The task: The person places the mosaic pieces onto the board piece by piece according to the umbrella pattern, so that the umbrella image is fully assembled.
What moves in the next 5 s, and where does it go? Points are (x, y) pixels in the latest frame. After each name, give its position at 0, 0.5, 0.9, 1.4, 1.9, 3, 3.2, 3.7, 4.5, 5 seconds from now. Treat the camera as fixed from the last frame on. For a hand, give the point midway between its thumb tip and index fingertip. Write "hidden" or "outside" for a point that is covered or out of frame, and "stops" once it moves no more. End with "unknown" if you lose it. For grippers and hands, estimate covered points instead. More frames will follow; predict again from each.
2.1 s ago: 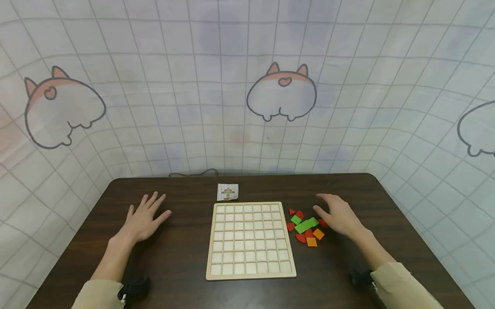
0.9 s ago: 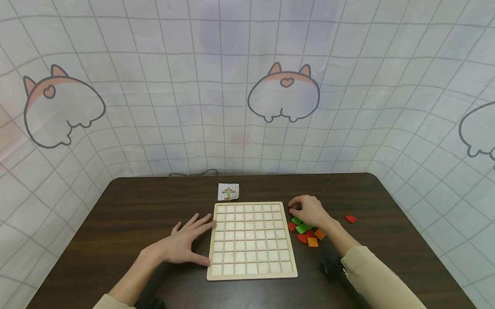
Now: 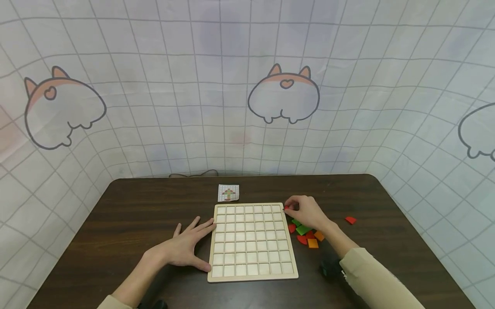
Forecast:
small red triangle tile: (287, 208) (271, 209) (258, 214) (250, 218) stops
right hand: (282, 207) (269, 208) (257, 212) (249, 215) (248, 216) (268, 215) (275, 215) (289, 213) (298, 212) (298, 212)

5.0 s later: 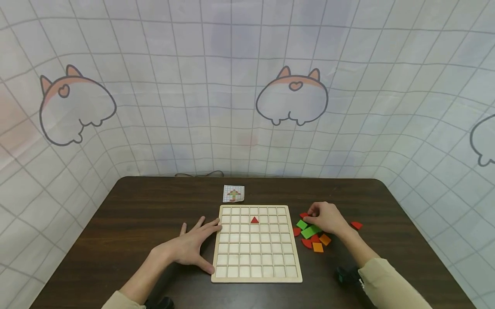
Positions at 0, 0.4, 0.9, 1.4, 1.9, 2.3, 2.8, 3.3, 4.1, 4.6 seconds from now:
red quarter-circle tile: (304, 215) (303, 216) (302, 215) (302, 216) (301, 213) (296, 211) (283, 215) (270, 221) (254, 226) (248, 226)
right hand: (303, 214) (302, 213) (300, 211) (301, 213) (300, 211) (295, 210) (283, 213) (270, 218) (254, 223) (248, 222)

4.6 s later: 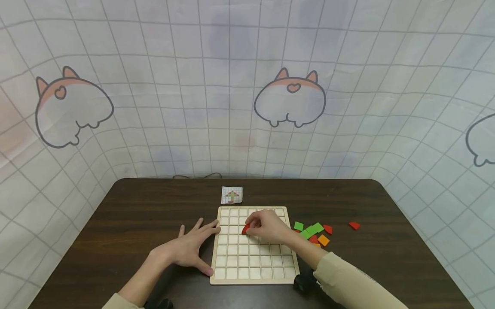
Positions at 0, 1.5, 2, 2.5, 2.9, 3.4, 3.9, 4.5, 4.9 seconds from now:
green square tile: (299, 226) (299, 226) (299, 226) (298, 225) (298, 225) (298, 225) (298, 220) (299, 218) (295, 216)
right hand: (246, 225) (250, 228) (262, 229) (276, 224) (288, 220) (297, 221) (297, 218) (297, 217) (293, 215)

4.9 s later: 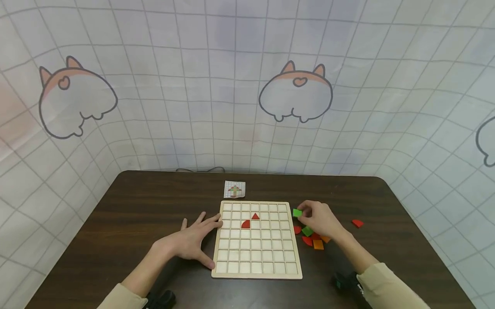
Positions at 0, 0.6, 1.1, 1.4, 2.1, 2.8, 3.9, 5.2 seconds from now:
green square tile: (297, 213) (284, 216) (274, 219) (270, 220) (262, 223) (258, 222) stops
right hand: (295, 212) (284, 214) (275, 217) (271, 218) (261, 221) (257, 220) (257, 222) (287, 222)

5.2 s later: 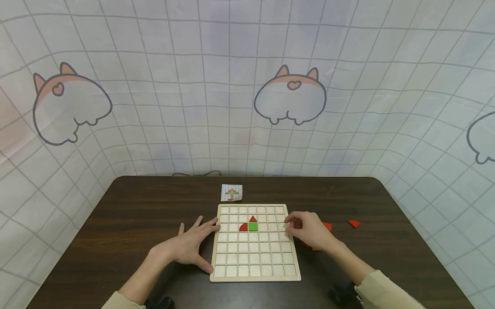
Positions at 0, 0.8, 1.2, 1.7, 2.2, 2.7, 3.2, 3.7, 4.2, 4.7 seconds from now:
red quarter-circle tile: (353, 223) hidden hidden (353, 223) (351, 221) (350, 222) (338, 217) (318, 215) (302, 218) (290, 220)
right hand: (283, 224) (320, 220) (338, 220) (347, 219) (344, 219) (342, 219) (331, 216) (313, 215) (299, 217) (286, 219)

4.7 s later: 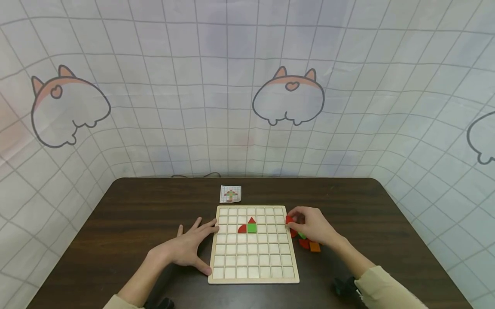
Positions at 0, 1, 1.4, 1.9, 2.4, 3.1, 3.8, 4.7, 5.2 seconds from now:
red quarter-circle tile: (289, 220) (267, 226) (264, 228) stops
right hand: (285, 219) (264, 225) (261, 226) (260, 226) (260, 226) (284, 219) (304, 218) (291, 224) (294, 220)

